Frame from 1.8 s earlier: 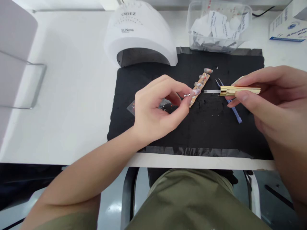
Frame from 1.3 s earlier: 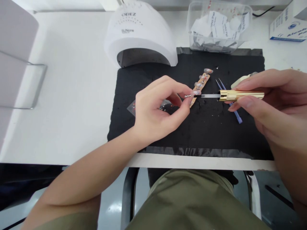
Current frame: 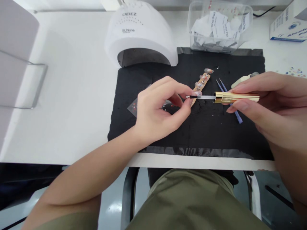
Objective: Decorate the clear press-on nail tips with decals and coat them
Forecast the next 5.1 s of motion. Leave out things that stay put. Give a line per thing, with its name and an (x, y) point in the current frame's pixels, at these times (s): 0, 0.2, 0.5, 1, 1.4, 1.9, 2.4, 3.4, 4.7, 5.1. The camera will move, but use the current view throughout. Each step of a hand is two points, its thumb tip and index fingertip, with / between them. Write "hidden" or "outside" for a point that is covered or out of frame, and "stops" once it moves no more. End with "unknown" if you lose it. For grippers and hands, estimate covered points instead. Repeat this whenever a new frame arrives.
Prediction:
gold-handled gel polish brush cap: (229, 98) (230, 99) (228, 97) (228, 96) (228, 94) (230, 92) (231, 90) (235, 100) (232, 93) (231, 92)
right hand: (229, 106)/(242, 84) (229, 106)/(241, 86) (229, 105)/(238, 85) (227, 104)/(238, 85) (229, 98)/(237, 85) (230, 94)/(236, 84) (231, 93)/(237, 84) (234, 104)/(242, 88) (230, 97)/(238, 87) (230, 96)/(238, 87)

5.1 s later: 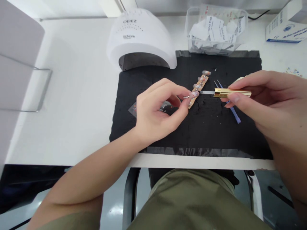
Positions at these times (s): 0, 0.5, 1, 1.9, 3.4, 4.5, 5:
gold-handled gel polish brush cap: (226, 93) (231, 96) (229, 97) (228, 96) (229, 98) (230, 92) (230, 96)
right hand: (226, 96)/(232, 88) (230, 101)/(238, 86) (228, 103)/(234, 87) (226, 100)/(232, 88) (229, 102)/(234, 90) (229, 96)/(235, 86) (232, 102)/(238, 87)

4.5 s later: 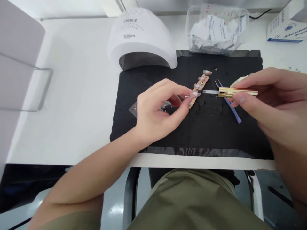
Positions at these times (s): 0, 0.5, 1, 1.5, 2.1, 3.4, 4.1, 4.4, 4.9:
gold-handled gel polish brush cap: (231, 92) (231, 96) (227, 96) (228, 94) (232, 96) (229, 94) (235, 97) (227, 98) (228, 96)
right hand: (230, 96)/(236, 86) (233, 102)/(240, 87) (227, 103)/(233, 88) (229, 101)/(234, 90) (230, 101)/(237, 89) (230, 98)/(235, 87) (234, 100)/(239, 90) (228, 105)/(235, 92) (228, 102)/(234, 91)

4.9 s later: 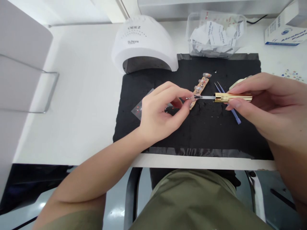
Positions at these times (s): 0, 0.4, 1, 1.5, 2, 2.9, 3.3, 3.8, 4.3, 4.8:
gold-handled gel polish brush cap: (226, 98) (234, 95) (226, 99) (227, 97) (233, 95) (226, 98) (230, 95) (225, 98) (228, 95) (227, 99)
right hand: (227, 103)/(232, 93) (233, 98)/(238, 89) (228, 103)/(233, 92) (228, 100)/(232, 92) (233, 96)/(236, 88) (227, 101)/(232, 91) (230, 96)/(234, 90) (226, 104)/(231, 91) (229, 98)/(233, 90) (227, 104)/(232, 91)

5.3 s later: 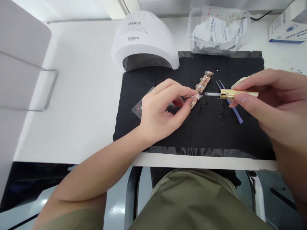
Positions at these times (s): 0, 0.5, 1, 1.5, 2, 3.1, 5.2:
gold-handled gel polish brush cap: (232, 94) (230, 98) (229, 96) (240, 92) (228, 98) (232, 94) hidden
right hand: (231, 98)/(236, 89) (231, 103)/(236, 91) (231, 99)/(234, 90) (240, 92)/(243, 85) (229, 103)/(233, 93) (232, 96)/(235, 90) unknown

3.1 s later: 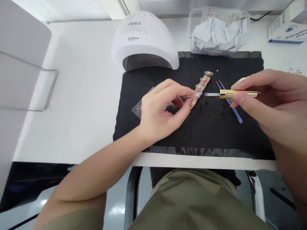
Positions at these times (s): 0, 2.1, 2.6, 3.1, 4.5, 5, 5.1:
press-on nail tip on small metal stand: (196, 95) (199, 95) (198, 95) (198, 95) (196, 86) (208, 113) (207, 114)
gold-handled gel polish brush cap: (231, 94) hidden hidden hidden (268, 68) stops
left hand: (193, 97)/(198, 100) (195, 97)/(200, 99) (196, 96)/(199, 99) (197, 97)/(200, 99) (201, 93)/(194, 92) (214, 114)/(210, 104) (214, 115)/(209, 102)

